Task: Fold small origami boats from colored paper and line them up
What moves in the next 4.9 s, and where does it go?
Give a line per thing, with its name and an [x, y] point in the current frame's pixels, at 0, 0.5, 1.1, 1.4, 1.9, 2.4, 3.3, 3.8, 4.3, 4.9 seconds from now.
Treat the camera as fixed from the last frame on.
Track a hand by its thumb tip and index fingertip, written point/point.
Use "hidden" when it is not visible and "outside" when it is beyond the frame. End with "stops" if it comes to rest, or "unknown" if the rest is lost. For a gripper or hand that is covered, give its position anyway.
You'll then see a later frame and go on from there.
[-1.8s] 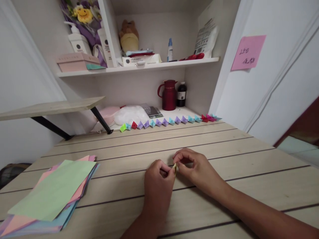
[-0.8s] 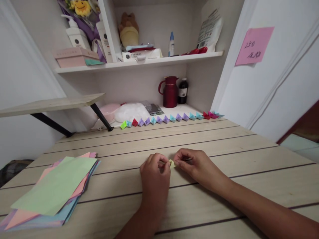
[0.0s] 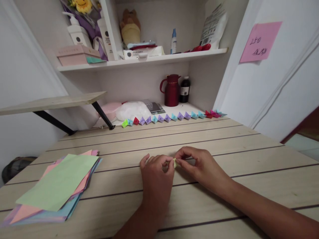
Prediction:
left hand: [171, 162]/[174, 163] [172, 165]/[176, 169] [171, 164]/[174, 169] [171, 166]/[175, 170] [167, 163]/[170, 166] [169, 166]/[174, 170] [169, 167]/[174, 171] [163, 164]/[166, 165] [163, 169]/[167, 165] [168, 171]/[171, 168]

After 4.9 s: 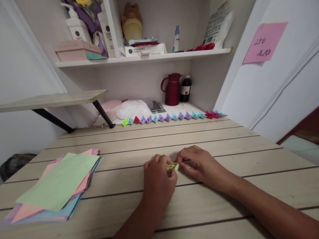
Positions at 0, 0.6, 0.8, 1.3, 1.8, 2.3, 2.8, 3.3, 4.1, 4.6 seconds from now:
left hand: [169, 171]/[172, 168] [170, 171]/[171, 167] [171, 170]/[172, 166] [171, 170]/[171, 166] [172, 172]/[172, 168] [173, 172]/[172, 167] [175, 175]/[172, 170] [169, 173]/[175, 169] [174, 172]/[174, 170] [173, 172]/[174, 169]
right hand: [185, 164]/[180, 166] [178, 170]/[172, 163] [179, 170]/[168, 158] [177, 170]/[167, 162] [181, 169]/[174, 166] [180, 167]/[174, 166] [180, 167]/[176, 166] [183, 169]/[172, 163] [179, 169]/[176, 169] [186, 169]/[174, 167]

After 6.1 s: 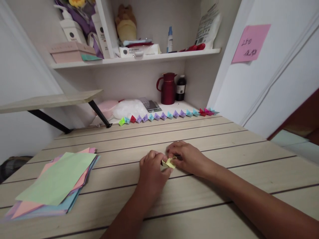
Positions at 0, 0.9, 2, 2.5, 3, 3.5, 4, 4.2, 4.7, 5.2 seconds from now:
pale yellow origami boat: [169, 163] [171, 162] [169, 153] [169, 156] [163, 148] [166, 147] [172, 151] [169, 150] [172, 151] [171, 152]
left hand: [169, 170]/[168, 164] [165, 164]/[168, 166] [164, 157]/[162, 158] [169, 159]/[169, 159] [162, 150]/[164, 156] [165, 151]/[168, 162] [171, 151]/[173, 171] [167, 151]/[168, 168] [168, 157]/[171, 167] [166, 152]/[171, 165]
right hand: [174, 160]/[171, 161] [174, 164]/[174, 166] [173, 153]/[176, 153] [172, 155]/[171, 147] [176, 141]/[170, 144] [174, 148]/[167, 161] [174, 145]/[179, 163] [176, 142]/[176, 166] [169, 150]/[172, 162] [173, 143]/[173, 160]

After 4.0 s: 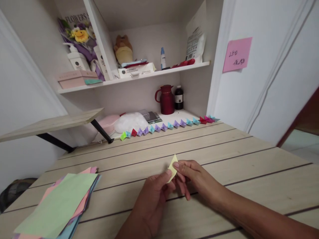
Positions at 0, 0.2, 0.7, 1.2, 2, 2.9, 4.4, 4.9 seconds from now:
pale yellow origami boat: [172, 169] [170, 167] [174, 168] [173, 169] [167, 165] [173, 173] [168, 174] [200, 197]
left hand: [172, 169]/[175, 192] [168, 168]/[170, 188] [170, 175]/[175, 186] [167, 169]/[173, 184] [158, 166]/[177, 169] [169, 177]/[175, 188] [157, 166]/[163, 176] [166, 189]/[174, 172]
right hand: [174, 161]/[181, 182] [176, 159]/[179, 185] [170, 167]/[174, 180] [173, 160]/[175, 178] [179, 172]/[171, 173] [171, 174]/[173, 172] [176, 169]/[175, 171] [181, 165]/[176, 168]

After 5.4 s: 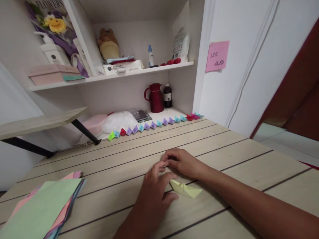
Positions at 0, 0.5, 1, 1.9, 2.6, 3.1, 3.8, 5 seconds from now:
pale yellow origami boat: [185, 190] [161, 169] [163, 171] [167, 177] [167, 177] [165, 176] [168, 184] [167, 176]
left hand: [172, 196]/[176, 182] [155, 179]/[157, 179] [158, 186]/[161, 179] [158, 185]/[163, 180] [162, 185]/[164, 189] [161, 183]/[164, 189] [162, 180]/[164, 187] [162, 192]/[163, 184]
right hand: [168, 163]/[163, 165] [164, 159]/[162, 158] [168, 164]/[168, 167] [167, 168]/[167, 172] [167, 172]/[160, 162] [168, 177]/[163, 178] [167, 178]/[167, 185] [167, 153]/[163, 151]

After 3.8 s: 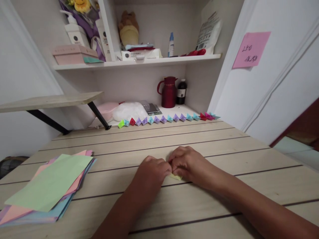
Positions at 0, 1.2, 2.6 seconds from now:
pale yellow origami boat: [175, 176] [175, 168] [138, 150]
left hand: [169, 171]/[171, 178] [168, 182]/[170, 175] [140, 164]/[139, 153]
right hand: [175, 171]/[174, 177] [178, 147]/[173, 144] [168, 154]/[165, 153]

